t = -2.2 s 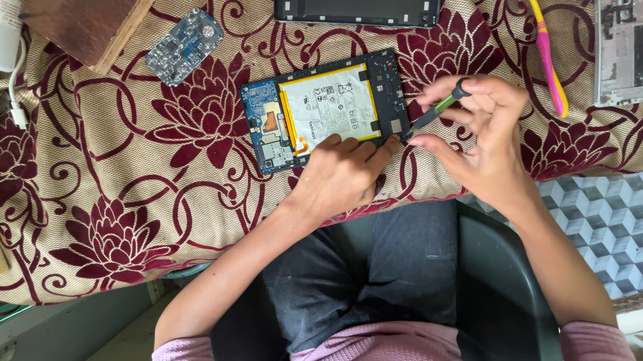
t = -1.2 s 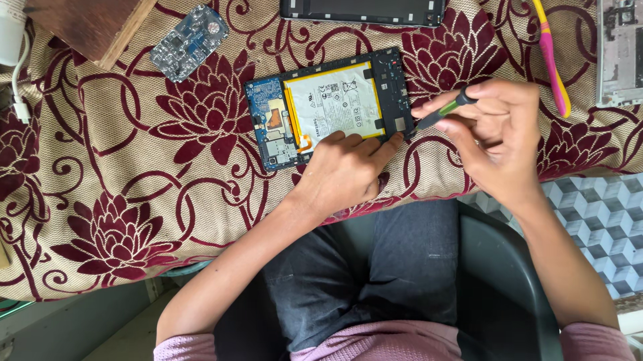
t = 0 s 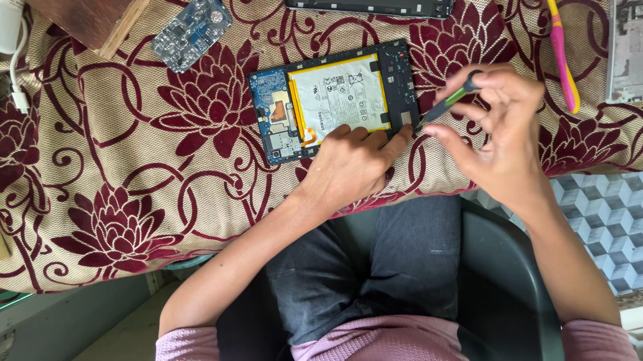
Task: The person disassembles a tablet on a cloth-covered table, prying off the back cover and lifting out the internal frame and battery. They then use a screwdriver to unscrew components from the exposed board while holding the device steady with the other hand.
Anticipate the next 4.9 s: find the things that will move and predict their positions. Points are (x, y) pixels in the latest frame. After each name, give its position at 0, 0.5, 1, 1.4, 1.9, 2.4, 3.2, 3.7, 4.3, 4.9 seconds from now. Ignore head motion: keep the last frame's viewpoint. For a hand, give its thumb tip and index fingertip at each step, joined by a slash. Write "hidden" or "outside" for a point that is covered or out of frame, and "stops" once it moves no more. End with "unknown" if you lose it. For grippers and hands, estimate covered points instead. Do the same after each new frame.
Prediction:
green and black screwdriver: (447, 102) (482, 96) (431, 133) (472, 108) (496, 83) (502, 72) (468, 30) (415, 3) (417, 5) (413, 10)
left hand: (379, 152)/(405, 126) (378, 154)/(406, 125) (377, 153)/(398, 131) (380, 153)/(403, 127) (375, 154)/(400, 128) (373, 152)/(398, 127) (372, 153)/(398, 128) (377, 154)/(400, 129) (381, 153)/(406, 125) (370, 121)/(388, 107)
right hand: (442, 123)/(487, 84) (458, 109)/(487, 62) (426, 134)/(426, 122) (445, 111)/(454, 98) (472, 74)/(483, 89) (477, 53)/(476, 69) (465, 43)/outside (407, 3)/outside (411, 5)/outside (403, 5)/outside

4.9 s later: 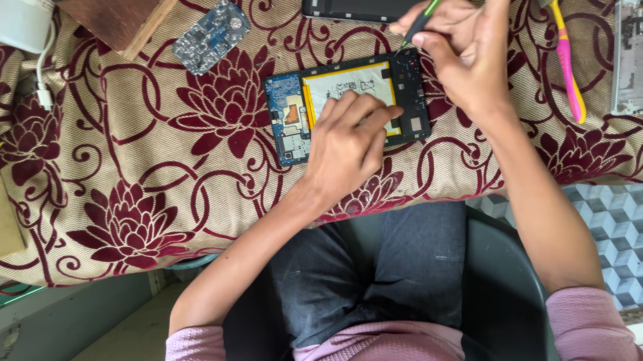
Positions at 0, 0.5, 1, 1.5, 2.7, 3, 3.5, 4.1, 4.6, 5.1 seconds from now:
green and black screwdriver: (421, 21) (414, 15) (413, 13) (409, 14) (415, 12) (414, 16) (414, 15) (412, 11) (413, 40) (395, 59)
left hand: (376, 128)/(395, 115) (383, 118)/(377, 78) (380, 122)/(375, 79) (386, 115)/(382, 73) (399, 122)/(389, 77) (399, 122)/(390, 78) unknown
right hand: (412, 17)/outside (409, 3)/outside (400, 13)/outside (403, 21)/outside (413, 26)/outside (412, 26)/outside (400, 33)/outside (409, 29)/outside (399, 50)/(402, 23) (399, 61)/(410, 59)

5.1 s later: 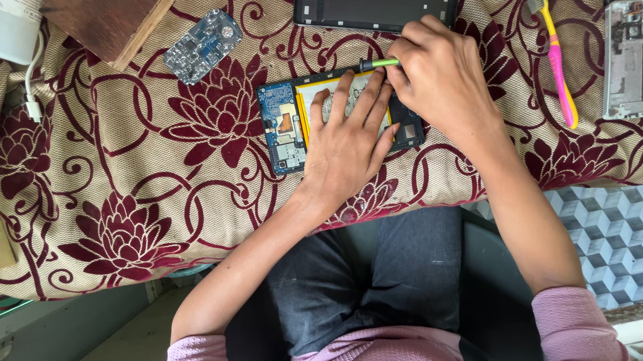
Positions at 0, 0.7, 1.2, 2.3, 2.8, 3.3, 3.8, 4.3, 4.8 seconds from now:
green and black screwdriver: (390, 62) (400, 56) (464, 61) hidden hidden (433, 29) (455, 95) (479, 162) (483, 162)
right hand: (393, 65)/(405, 63) (387, 63)/(398, 54) (446, 73)/(455, 55) unknown

